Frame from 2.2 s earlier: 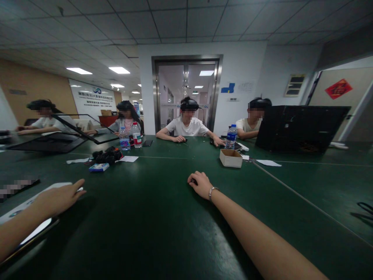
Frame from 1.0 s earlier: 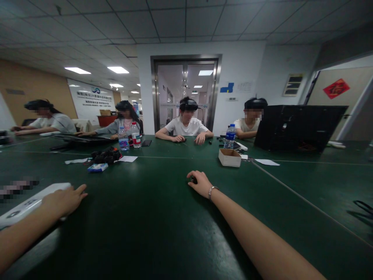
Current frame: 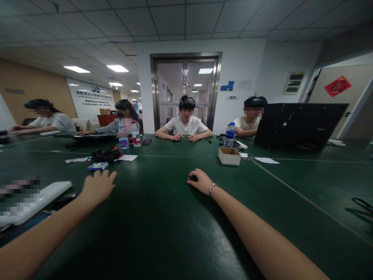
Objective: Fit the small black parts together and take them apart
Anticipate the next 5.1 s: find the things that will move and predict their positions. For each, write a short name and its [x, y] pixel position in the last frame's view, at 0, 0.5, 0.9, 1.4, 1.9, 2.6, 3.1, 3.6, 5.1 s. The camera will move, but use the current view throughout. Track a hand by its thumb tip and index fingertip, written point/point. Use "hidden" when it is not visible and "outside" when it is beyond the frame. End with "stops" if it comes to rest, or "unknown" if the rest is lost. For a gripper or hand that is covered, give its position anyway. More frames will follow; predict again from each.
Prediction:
small black adapter body: [193, 178] [193, 179] [191, 176] [192, 176] [189, 174] [189, 171] [189, 172] [190, 173] [190, 177]
left hand: [114, 184]/[117, 177] [191, 179]/[190, 177] [185, 171]/[185, 168] [185, 172]/[187, 170] [183, 170]/[183, 173] [182, 168]/[183, 170] [186, 173]/[184, 170] [185, 169]/[185, 174] [185, 171]/[183, 178]
right hand: [188, 182]/[189, 179] [188, 182]/[189, 179] [187, 181]/[187, 177] [186, 179]/[188, 178] [187, 180]/[188, 173] [189, 171]/[190, 176] [190, 170]/[191, 177] [191, 169]/[191, 177] [187, 183]/[188, 178]

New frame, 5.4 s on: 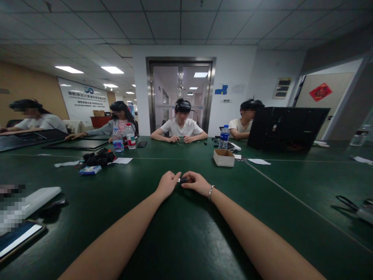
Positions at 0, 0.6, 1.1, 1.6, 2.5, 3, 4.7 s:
small black adapter body: [184, 180] [188, 180] [189, 179] [189, 180] [264, 183] hidden hidden
left hand: [181, 173]/[177, 184] [182, 175]/[180, 184] [182, 174]/[181, 182] [182, 174]/[180, 184] [101, 191]/[95, 185] [70, 204]/[65, 206] [169, 170]/[170, 173]
right hand: [182, 187]/[183, 180] [181, 182]/[182, 180] [184, 182]/[184, 178] [184, 184]/[184, 179] [261, 173]/[260, 178] unknown

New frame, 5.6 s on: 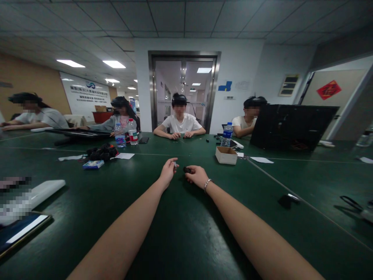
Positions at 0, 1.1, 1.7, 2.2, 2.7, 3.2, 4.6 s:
left hand: [174, 162]/[177, 160] [182, 168]/[178, 166] [181, 167]/[179, 167] [182, 167]/[180, 166] [181, 165]/[180, 166] [179, 163]/[179, 169] [185, 168]/[182, 167]
right hand: [186, 175]/[184, 170] [187, 170]/[186, 164] [187, 170]/[186, 164] [187, 171]/[185, 164] [187, 169]/[187, 163] [187, 170]/[186, 163] [188, 164]/[188, 171]

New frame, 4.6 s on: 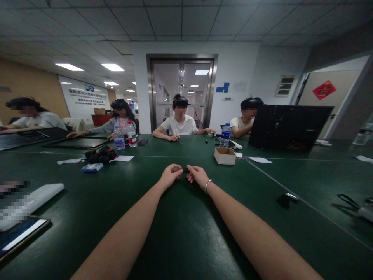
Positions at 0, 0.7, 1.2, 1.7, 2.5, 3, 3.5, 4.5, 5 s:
small black adapter body: [186, 170] [186, 170] [186, 170] [185, 171] [184, 171] [185, 171] [184, 171] [179, 164] hidden
left hand: [183, 170]/[181, 168] [183, 168]/[179, 166] [185, 173]/[181, 165] [183, 169]/[181, 171] [181, 166]/[181, 176] [181, 167]/[181, 175] [181, 167]/[181, 173] [173, 157]/[179, 161] [104, 176]/[99, 181]
right hand: [187, 166]/[187, 172] [187, 167]/[186, 171] [186, 167]/[186, 171] [186, 168]/[185, 170] [186, 170]/[185, 168] [186, 170]/[186, 169] [187, 170]/[186, 168] [180, 165]/[178, 167] [252, 177]/[258, 174]

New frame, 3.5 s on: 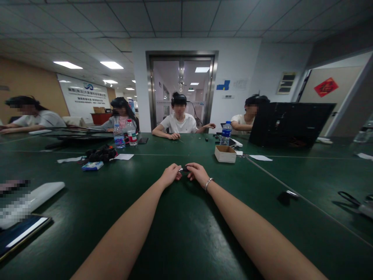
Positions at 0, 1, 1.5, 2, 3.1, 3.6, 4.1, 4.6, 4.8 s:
small black adapter body: [287, 197] [287, 197] hidden hidden [190, 173] [191, 173] [188, 174] stops
small black adapter body: [185, 169] [179, 162] hidden hidden [60, 199] stops
left hand: [181, 165]/[181, 171] [173, 155]/[180, 159] [105, 174]/[100, 179] unknown
right hand: [187, 168]/[186, 166] [181, 163]/[178, 165] [252, 175]/[259, 172] [265, 184]/[268, 187] [183, 183]/[183, 170] [188, 178]/[189, 173] [184, 178]/[184, 173] [185, 176]/[183, 168] [184, 175]/[183, 169]

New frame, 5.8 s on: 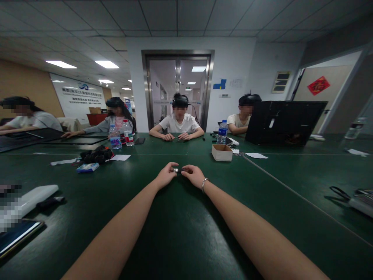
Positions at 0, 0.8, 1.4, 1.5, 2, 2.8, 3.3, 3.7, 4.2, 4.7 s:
left hand: [177, 171]/[178, 166] [177, 170]/[177, 167] [177, 174]/[177, 166] [177, 174]/[177, 167] [177, 167]/[176, 175] stops

